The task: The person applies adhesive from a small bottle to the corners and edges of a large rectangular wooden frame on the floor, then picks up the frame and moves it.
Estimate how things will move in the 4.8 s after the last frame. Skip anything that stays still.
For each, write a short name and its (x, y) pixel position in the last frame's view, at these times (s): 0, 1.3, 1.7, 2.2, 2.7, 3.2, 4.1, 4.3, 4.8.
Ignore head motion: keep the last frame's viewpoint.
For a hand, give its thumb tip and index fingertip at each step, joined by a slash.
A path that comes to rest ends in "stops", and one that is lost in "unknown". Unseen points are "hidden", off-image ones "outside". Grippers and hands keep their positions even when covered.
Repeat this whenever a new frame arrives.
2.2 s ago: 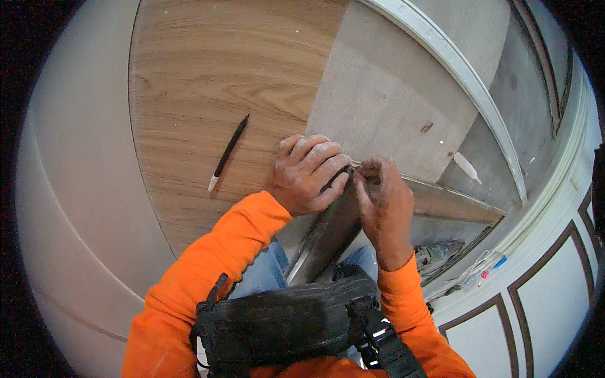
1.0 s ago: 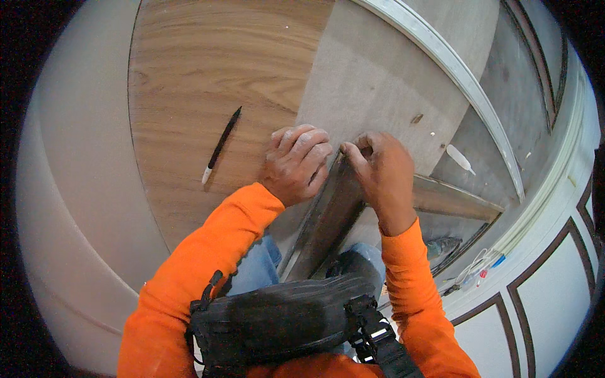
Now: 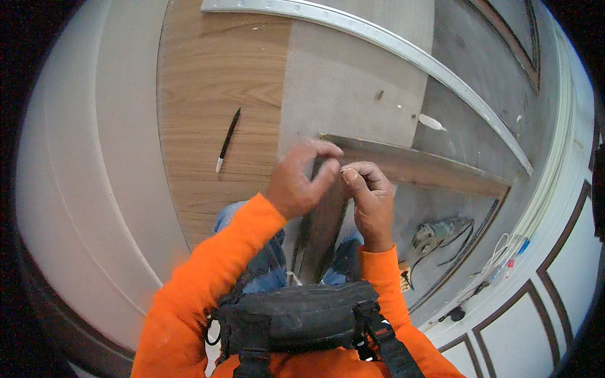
left hand: (331, 166)/(331, 152) (334, 190)/(333, 188) (324, 183)/(321, 183) (316, 166)/(316, 168) (311, 143)/(309, 136) (313, 143)/(313, 134) (318, 143)/(320, 135) stops
right hand: (349, 173)/(346, 171) (345, 197)/(344, 192) (335, 189)/(331, 185) (329, 172)/(330, 170) (329, 144)/(331, 141) stops

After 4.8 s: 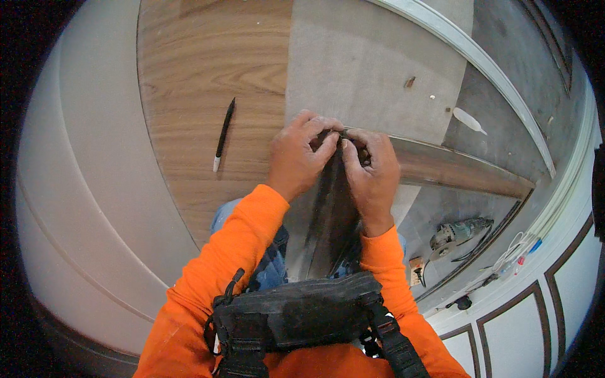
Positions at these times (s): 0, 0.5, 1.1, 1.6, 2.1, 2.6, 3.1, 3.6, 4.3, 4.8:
small brown sandpaper scrap: (409, 82) (409, 82) (409, 82) (411, 83) hidden hidden hidden hidden (343, 133) (342, 132)
right hand: (349, 144)/(353, 135) (343, 142)/(347, 135) (341, 143)/(346, 141) (411, 95)/(418, 94) (364, 141)/(364, 132) (353, 137)/(354, 131) (347, 145)/(350, 134) (350, 138)/(351, 132) (353, 135)/(355, 130) (346, 143)/(346, 130)

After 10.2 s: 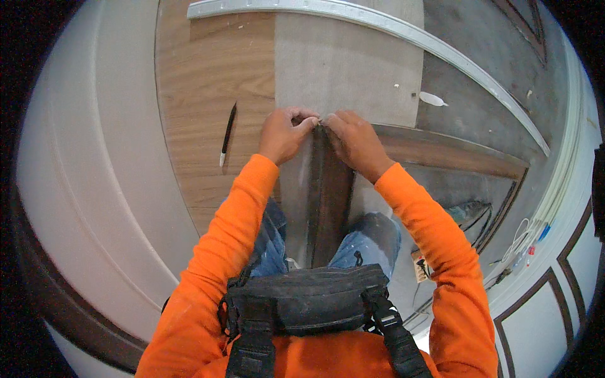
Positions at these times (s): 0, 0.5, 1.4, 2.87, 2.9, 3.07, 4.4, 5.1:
small white glue bottle: (432, 99) (432, 99) (432, 99) (432, 99) (432, 99) (432, 99) (349, 129) (342, 123)
left hand: (315, 120)/(311, 119) (315, 129)/(309, 122) (315, 135)/(310, 129) (326, 129)/(321, 122) (326, 129)/(321, 122) (329, 131)/(323, 120) (327, 131)/(327, 117) (333, 135)/(318, 127)
right hand: (329, 130)/(327, 121) (331, 127)/(338, 117) (327, 136)/(337, 123) (335, 114)/(336, 120) (336, 113)/(336, 120) (339, 110)/(338, 116) (353, 131)/(359, 121) (346, 120)/(356, 112)

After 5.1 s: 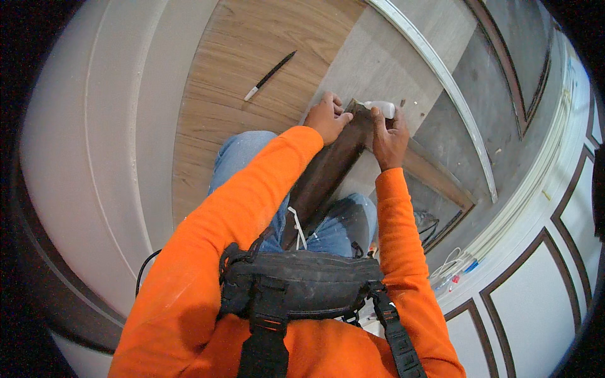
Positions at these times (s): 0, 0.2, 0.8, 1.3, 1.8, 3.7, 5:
small white glue bottle: (381, 110) (379, 108) (378, 107) (377, 107) (377, 112) (376, 116) (380, 126)
left hand: (349, 116)/(337, 104) (349, 117)/(337, 104) (348, 116)/(336, 104) (349, 116)/(337, 104) (348, 116)/(336, 103) (347, 116)/(336, 105) (254, 26)/(247, 17)
right hand: (375, 109)/(381, 106) (374, 108)/(381, 105) (372, 107)/(378, 106) (371, 107)/(378, 105) (370, 111)/(378, 110) (369, 115)/(377, 114) (370, 123)/(375, 121)

